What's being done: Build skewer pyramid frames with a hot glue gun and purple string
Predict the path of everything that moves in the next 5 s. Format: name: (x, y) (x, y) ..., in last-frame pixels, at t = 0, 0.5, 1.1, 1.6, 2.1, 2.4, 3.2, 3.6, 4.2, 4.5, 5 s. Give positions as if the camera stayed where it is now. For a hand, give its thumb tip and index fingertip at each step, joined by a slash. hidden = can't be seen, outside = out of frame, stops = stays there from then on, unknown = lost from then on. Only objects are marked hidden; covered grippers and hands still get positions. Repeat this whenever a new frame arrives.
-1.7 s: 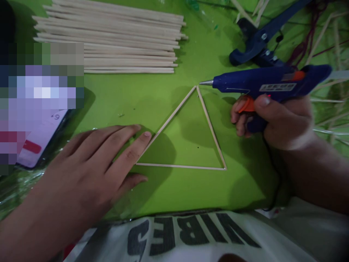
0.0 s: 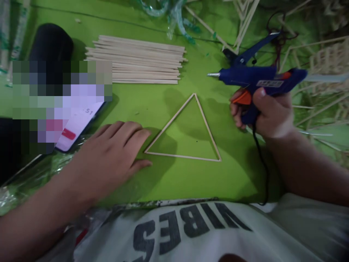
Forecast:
blue hot glue gun: (261, 80) (283, 164) (190, 176) (183, 171) (182, 170) (183, 169) (182, 167) (183, 166) stops
left hand: (145, 155)/(147, 135) (132, 163)/(119, 150) (131, 168)/(109, 160) (134, 162)/(128, 143) (135, 163)/(128, 141) (133, 165)/(120, 152) (133, 165)/(118, 153) (133, 164)/(120, 154) (132, 165)/(120, 154) (132, 164)/(120, 154) (134, 166)/(124, 149)
right hand: (254, 87)/(237, 99) (247, 193)/(232, 169) (172, 185)/(177, 175) (168, 183)/(178, 179) (168, 183)/(179, 179) (169, 180)/(179, 180) (169, 177)/(180, 183) (169, 175)/(179, 180) (169, 176)/(180, 180) (168, 177)/(180, 179) (170, 176)/(179, 176)

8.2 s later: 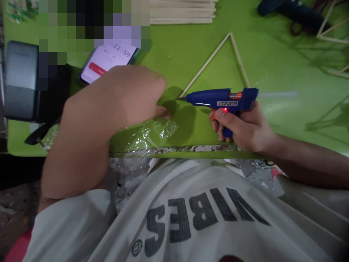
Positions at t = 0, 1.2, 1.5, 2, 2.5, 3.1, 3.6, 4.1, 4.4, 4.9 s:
blue hot glue gun: (224, 100) (223, 101) (227, 100) (225, 97) (228, 101) (233, 102) (234, 103) (230, 102) stops
left hand: (165, 113)/(151, 105) (164, 114)/(148, 106) (163, 113)/(147, 105) (164, 113)/(147, 106) (163, 112)/(148, 105) (164, 114)/(146, 108) (163, 114)/(145, 107) (164, 115)/(147, 107) (165, 116)/(147, 107) (166, 116)/(161, 89)
right hand: (212, 109)/(213, 121) (211, 111)/(212, 122) (214, 111)/(214, 121) (212, 108)/(210, 118) (216, 110)/(216, 119) (220, 111)/(220, 123) (221, 112)/(219, 122) (217, 110)/(218, 124) stops

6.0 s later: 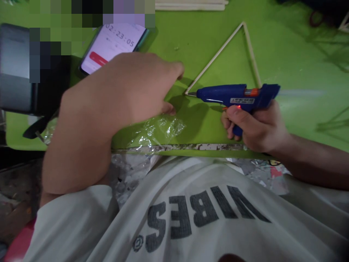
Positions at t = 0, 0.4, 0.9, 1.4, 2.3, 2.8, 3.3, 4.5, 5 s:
blue hot glue gun: (239, 98) (239, 97) (240, 97) (240, 95) (234, 100) (240, 99) (297, 79) (310, 73) (330, 79)
left hand: (167, 111)/(167, 83) (168, 109)/(164, 88) (168, 110)/(165, 86) (168, 110)/(166, 86) (168, 109)/(171, 83) (167, 118)/(164, 87) (165, 115)/(168, 81) (200, 123)/(185, 123) unknown
right hand: (224, 107)/(225, 123) (224, 107)/(226, 124) (225, 107)/(227, 124) (226, 105)/(222, 118) (220, 110)/(217, 117) (226, 108)/(224, 120) (307, 85)/(256, 100) (322, 68)/(319, 77) (176, 172)/(154, 168)

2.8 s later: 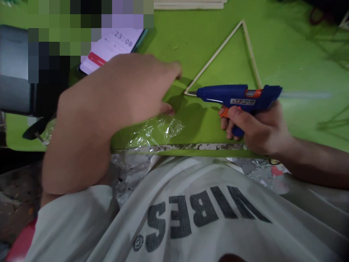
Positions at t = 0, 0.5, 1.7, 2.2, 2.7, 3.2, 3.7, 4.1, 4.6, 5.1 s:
blue hot glue gun: (239, 98) (291, 78) (306, 71) (324, 75) stops
left hand: (167, 118)/(163, 87) (164, 115)/(167, 81) (199, 123)/(184, 123) unknown
right hand: (225, 107)/(223, 119) (305, 84)/(255, 99) (322, 66)/(320, 76) (175, 172)/(153, 168) (159, 156)/(143, 148) (156, 158)/(143, 145) (162, 152)/(159, 146) (160, 156)/(159, 150) (150, 160)/(137, 146) (154, 167)/(149, 143)

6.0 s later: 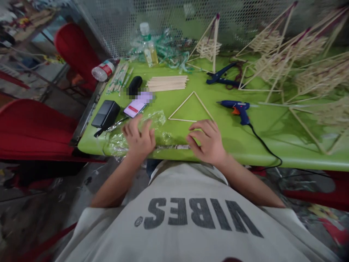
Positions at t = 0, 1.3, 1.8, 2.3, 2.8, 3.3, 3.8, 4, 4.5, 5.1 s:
small bunch of wooden skewers: hidden hidden hidden hidden hidden (173, 83) (183, 38) outside outside (165, 73)
left hand: (149, 130)/(146, 119) (152, 121)/(150, 122) (167, 81)/(170, 80) (169, 83)/(169, 84) (169, 80)/(167, 83) (172, 87)/(169, 88) (179, 50)/(181, 53) (200, 14)/(205, 32) outside (162, 63)/(166, 67)

